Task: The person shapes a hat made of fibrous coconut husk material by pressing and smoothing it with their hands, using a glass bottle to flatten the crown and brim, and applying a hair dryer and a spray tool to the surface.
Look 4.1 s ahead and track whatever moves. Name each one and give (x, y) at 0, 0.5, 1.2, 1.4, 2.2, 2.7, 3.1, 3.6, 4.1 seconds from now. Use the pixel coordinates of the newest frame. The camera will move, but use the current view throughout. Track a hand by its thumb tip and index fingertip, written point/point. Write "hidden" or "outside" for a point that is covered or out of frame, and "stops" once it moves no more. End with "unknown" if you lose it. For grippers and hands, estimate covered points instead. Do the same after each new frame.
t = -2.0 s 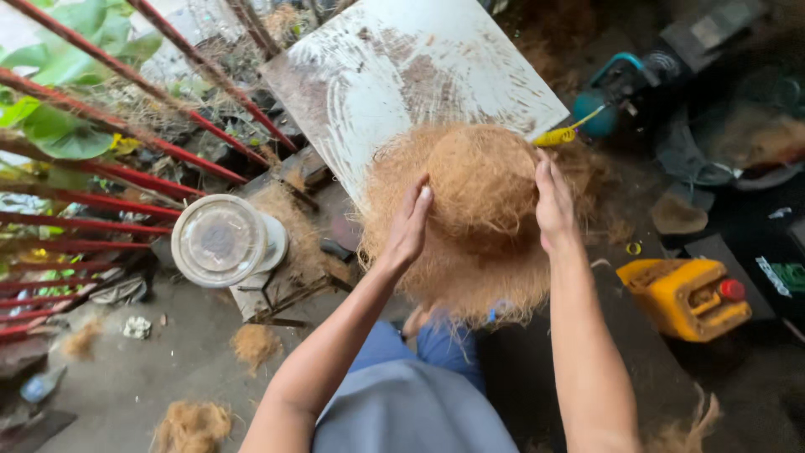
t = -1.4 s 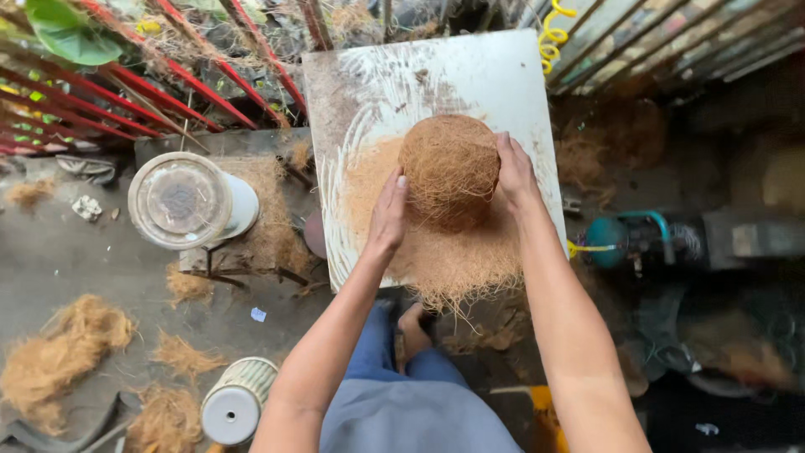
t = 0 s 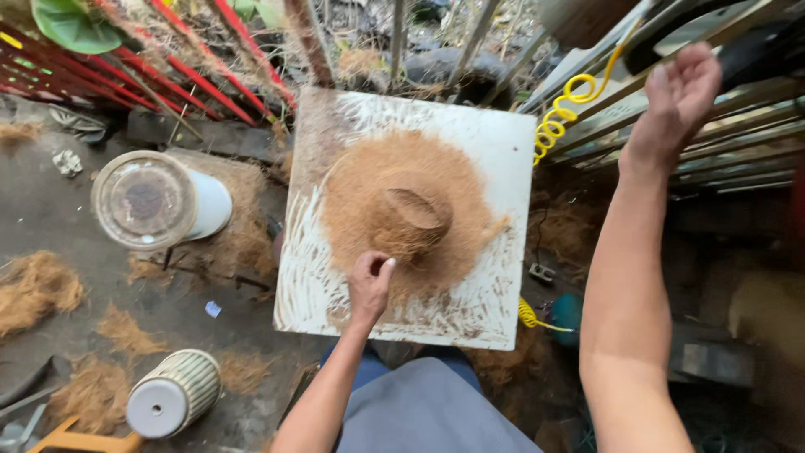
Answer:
metal spray gun with canister: (591, 18) outside (766, 50) (675, 202) (420, 365) (412, 349) (394, 333) (413, 332) (381, 314)
left hand: (390, 261)/(390, 263) (393, 292)/(394, 292) (427, 262)/(429, 257) (406, 265)/(407, 259) (329, 337)/(333, 326) (287, 347)/(292, 337) (274, 349)/(279, 338) (272, 349)/(276, 339) (265, 350)/(270, 340)
right hand: (657, 76)/(691, 51) outside (804, 46)/outside (711, 217)/(720, 210) (413, 380)/(429, 368) (402, 361)/(416, 356) (378, 344)/(394, 340) (401, 342)/(413, 342) (365, 325)/(380, 321)

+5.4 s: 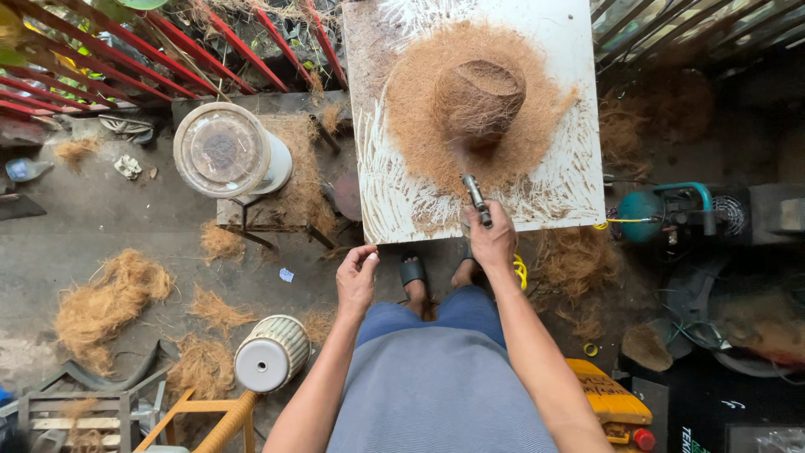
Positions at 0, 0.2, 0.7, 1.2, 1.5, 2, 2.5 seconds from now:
metal spray gun with canister: (475, 204) (470, 205) (525, 199) (490, 171) (482, 166) (517, 167) (554, 178)
left hand: (373, 256)/(375, 247) (374, 257)/(375, 248) (377, 257)/(378, 248) (377, 258)/(379, 249) (373, 261)/(374, 252) (384, 250)/(385, 241) (393, 241)/(395, 233)
right hand: (466, 207)/(477, 209) (461, 210)/(472, 210) (516, 201)/(525, 206) (477, 177)/(489, 187) (472, 172)/(483, 179) (506, 170)/(517, 186) (555, 174)/(565, 189)

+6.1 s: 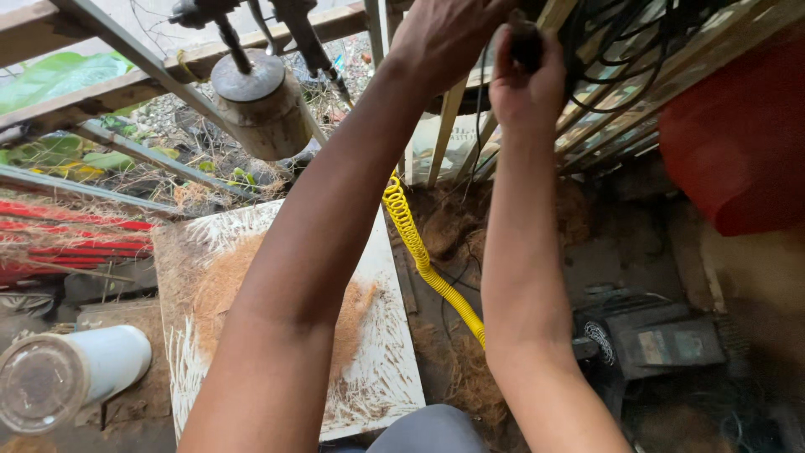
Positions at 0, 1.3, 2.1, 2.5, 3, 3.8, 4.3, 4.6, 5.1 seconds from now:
black hair dryer: (526, 45) (270, 415) (245, 422) (240, 424) (238, 425) (221, 426) (216, 406) (214, 402) (203, 406)
right hand: (552, 30)/(531, 26) (303, 442)/(312, 418) (278, 449)/(279, 427) outside/(272, 434) outside/(271, 436) outside/(258, 437) (243, 442)/(256, 417) (238, 438)/(253, 413) (230, 441)/(244, 416)

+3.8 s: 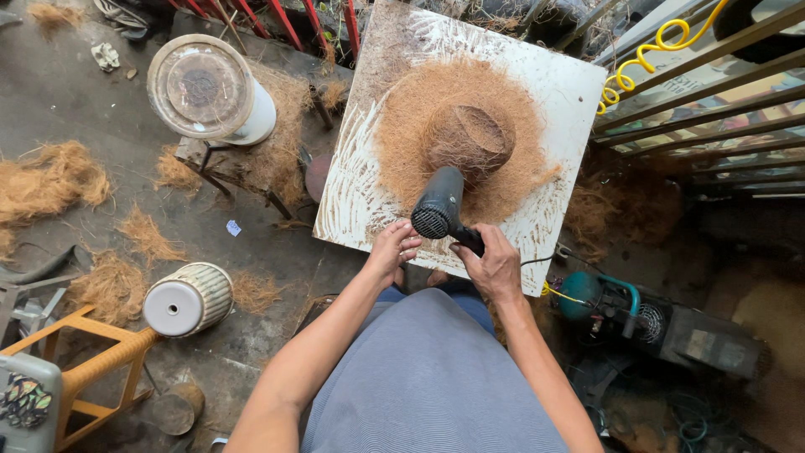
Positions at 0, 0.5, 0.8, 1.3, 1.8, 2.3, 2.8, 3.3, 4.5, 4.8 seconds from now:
black hair dryer: (440, 205) (431, 188) (429, 184) (422, 182) (424, 181) (428, 180) (455, 180) (470, 200) (480, 205) (479, 202)
left hand: (410, 225)/(413, 222) (404, 228)/(407, 224) (399, 229)/(402, 226) stops
right hand: (450, 247)/(471, 231) (444, 230)/(464, 216) (441, 225)/(461, 211) (435, 223)/(455, 209) (434, 224)/(456, 211) (437, 223)/(462, 209) (457, 224)/(479, 216) (470, 241)/(489, 229) (481, 243)/(501, 233) (478, 243)/(500, 236)

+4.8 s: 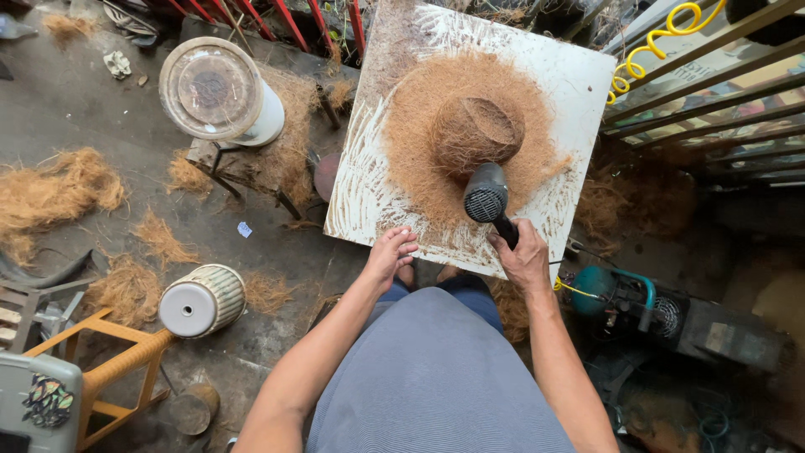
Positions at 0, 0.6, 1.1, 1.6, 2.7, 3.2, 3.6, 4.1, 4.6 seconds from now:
black hair dryer: (488, 196) (487, 193) (474, 202) (447, 198) (508, 188) (479, 192) (518, 176) (493, 192) (577, 173)
left hand: (408, 232)/(410, 228) (407, 224)/(409, 221) (410, 220)/(411, 217) (408, 215)/(409, 212) (409, 216)/(410, 212) (410, 216)/(411, 212) (431, 194)/(428, 180) (462, 124)/(443, 106) (478, 112)/(451, 91)
right hand: (488, 237)/(510, 229) (489, 233)/(509, 227) (482, 239)/(502, 231) (467, 238)/(483, 223) (500, 226)/(511, 229) (481, 233)/(492, 229) (508, 218)/(517, 222) (495, 232)/(507, 227) (571, 215)/(568, 207)

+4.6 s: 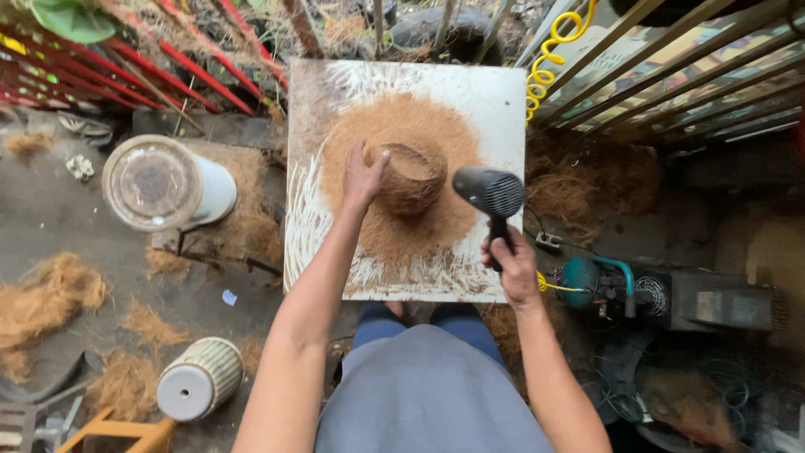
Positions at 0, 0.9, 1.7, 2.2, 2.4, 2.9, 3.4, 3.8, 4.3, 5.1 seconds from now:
coconut fiber hat: (404, 177) (404, 177) (404, 177) (404, 177) (404, 177) (404, 177) (404, 177) (404, 177) (405, 183) (164, 405)
black hair dryer: (492, 195) (804, 37) outside outside outside outside outside hidden hidden hidden
left hand: (390, 155)/(365, 140) (675, 31)/outside outside outside outside outside (403, 178)/(401, 170) (364, 220)/(353, 223) (370, 211)/(368, 197) outside/(104, 449)
right hand: (495, 237)/(493, 229) (777, 90)/(752, 72) outside outside outside outside outside (463, 134)/(460, 126) (457, 133)/(439, 132) (153, 307)/(163, 305)

